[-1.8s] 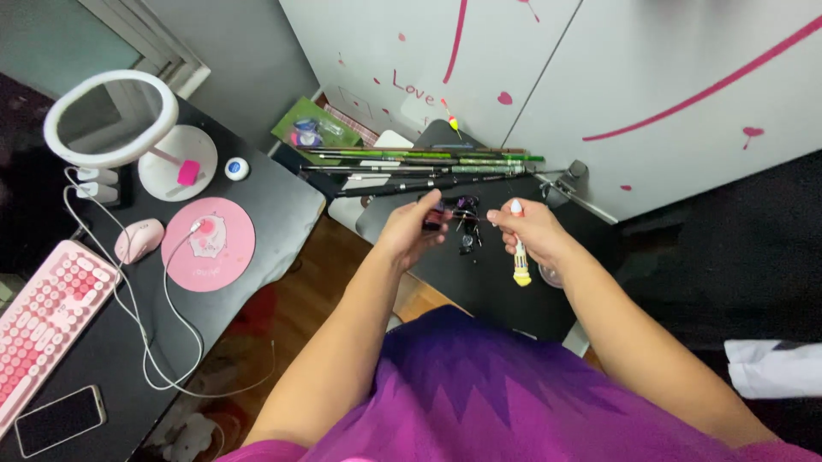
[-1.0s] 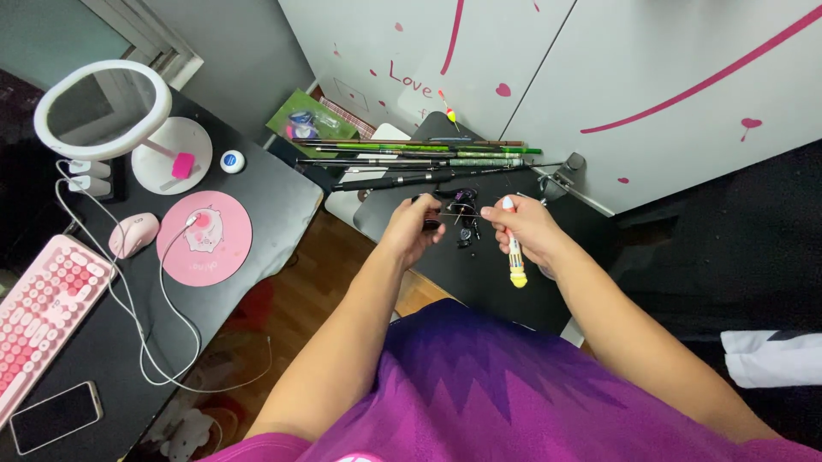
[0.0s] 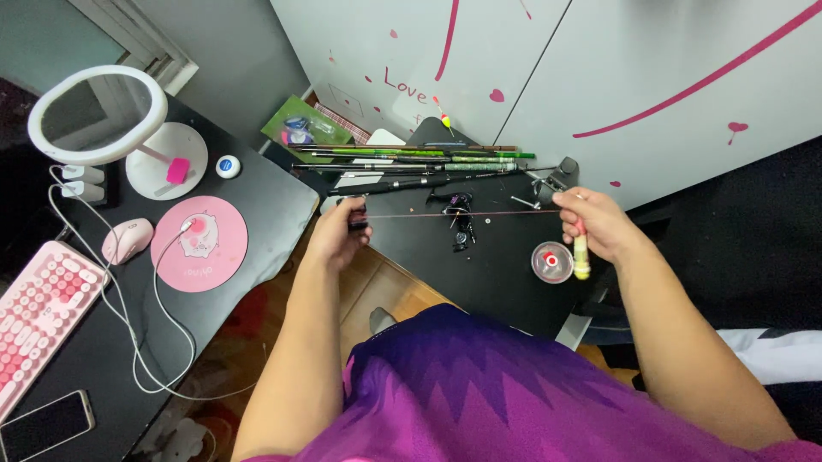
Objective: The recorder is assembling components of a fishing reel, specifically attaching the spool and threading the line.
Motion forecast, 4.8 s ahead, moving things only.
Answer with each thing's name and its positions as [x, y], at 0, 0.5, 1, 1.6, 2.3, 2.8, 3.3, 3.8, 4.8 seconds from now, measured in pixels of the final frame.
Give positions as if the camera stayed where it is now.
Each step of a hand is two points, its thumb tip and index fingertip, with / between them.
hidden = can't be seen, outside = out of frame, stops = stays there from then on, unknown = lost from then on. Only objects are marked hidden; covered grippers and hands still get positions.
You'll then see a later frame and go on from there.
purple reel spool with red line: [357, 216] [366, 222] [368, 214] [379, 217] [377, 220] [390, 219] [408, 236] [416, 248] [422, 248]
yellow, pink and white pen: [579, 240] [576, 242] [574, 242] [571, 243] [544, 228] [557, 244] [570, 255] [573, 266] [561, 266]
left hand: [361, 200]/[360, 207] [365, 198]/[367, 213] [358, 193]/[372, 204] [375, 196]/[381, 205] [384, 201]/[384, 212] [390, 198]/[393, 212] [409, 217]/[410, 224] [423, 235]/[421, 241] [436, 229]/[424, 240]
right hand: [554, 201]/[563, 205] [553, 194]/[559, 202] [552, 194]/[558, 202] [552, 194]/[559, 203] [534, 192]/[533, 194] [548, 195]/[548, 206] [560, 207]/[561, 216] [560, 218]/[562, 227] [544, 220]/[549, 230]

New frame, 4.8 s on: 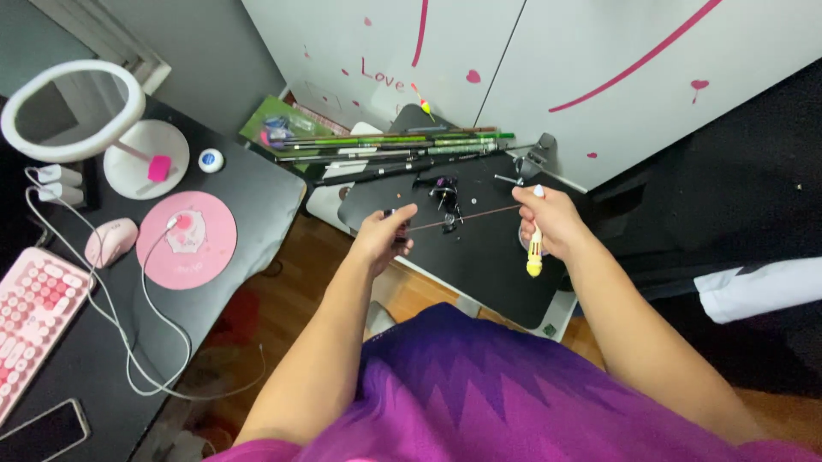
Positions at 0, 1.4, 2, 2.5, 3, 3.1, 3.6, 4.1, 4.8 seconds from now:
purple reel spool with red line: [399, 230] [411, 233] [401, 224] [411, 223] [413, 223] [413, 223] [412, 207] [415, 201] [422, 212]
yellow, pink and white pen: [536, 236] [525, 234] [515, 229] [512, 230] [508, 234] [504, 234] [497, 239] [483, 240] [479, 243]
left hand: [412, 209]/[401, 222] [418, 213]/[420, 215] [421, 209]/[414, 218] [417, 201]/[420, 206] [413, 199]/[419, 214] [415, 197]/[420, 213] [410, 183]/[418, 199] [413, 177]/[421, 193] [413, 187]/[431, 196]
right hand: [516, 193]/[522, 201] [503, 191]/[509, 198] [493, 190]/[499, 197] [489, 190]/[496, 197] [483, 195]/[489, 202] [479, 194]/[485, 202] [470, 197]/[479, 209] [462, 198]/[471, 210] [452, 205]/[462, 217]

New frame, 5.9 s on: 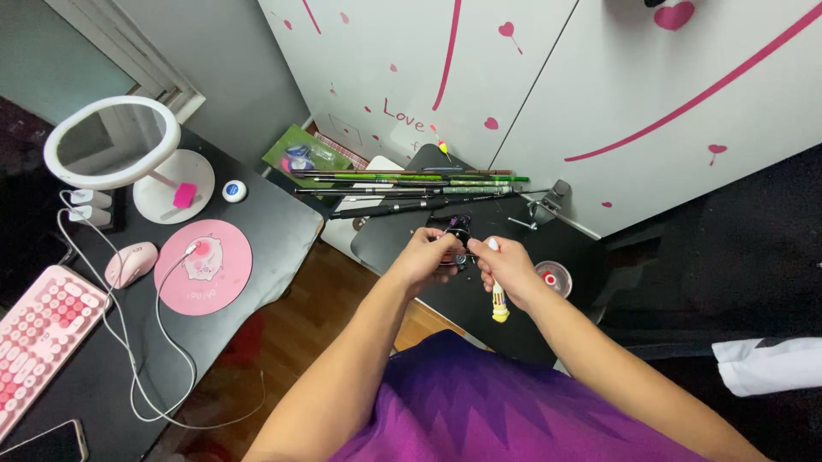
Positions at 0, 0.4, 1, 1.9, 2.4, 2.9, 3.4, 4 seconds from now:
purple reel spool with red line: [450, 252] [442, 249] [440, 246] [441, 253] [432, 254] [419, 250] [427, 250] [437, 254]
yellow, pink and white pen: [497, 285] [491, 289] [492, 286] [472, 285] [463, 282] [478, 278] [479, 271] [483, 273]
left hand: [460, 241]/[450, 239] [447, 232]/[445, 231] [445, 226]/[446, 237] [435, 227]/[448, 243] [440, 228]/[442, 247] [429, 225]/[423, 238] [433, 234]/[434, 240] [434, 225]/[444, 240]
right hand: [471, 244]/[481, 259] [469, 245]/[479, 262] [469, 249]/[481, 256] [440, 259]/[457, 263] [440, 254]/[452, 254] [455, 248]/[469, 251] [449, 253]/[464, 251] [445, 248]/[453, 260]

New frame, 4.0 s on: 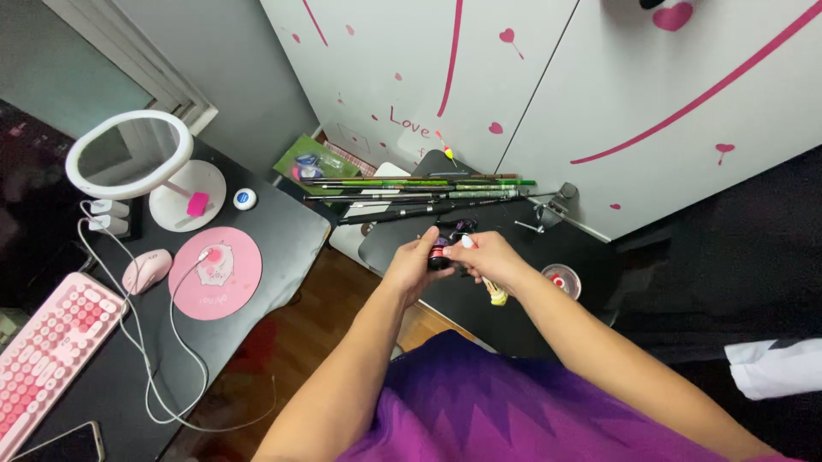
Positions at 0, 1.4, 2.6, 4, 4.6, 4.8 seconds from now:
purple reel spool with red line: [438, 254] [425, 240] [381, 217] [379, 203] [455, 216] [484, 227]
yellow, pink and white pen: [484, 272] [480, 259] [544, 239] [506, 236] [574, 242] [601, 247]
left hand: [434, 225]/[445, 240] [420, 215]/[438, 240] [362, 192]/[389, 199] [384, 185]/[390, 196] [451, 192]/[464, 208] [489, 207]/[489, 218]
right hand: [446, 248]/[454, 260] [446, 250]/[462, 249] [516, 220]/[536, 220] [478, 224]/[496, 224] [541, 229]/[560, 232] [567, 234]/[585, 237]

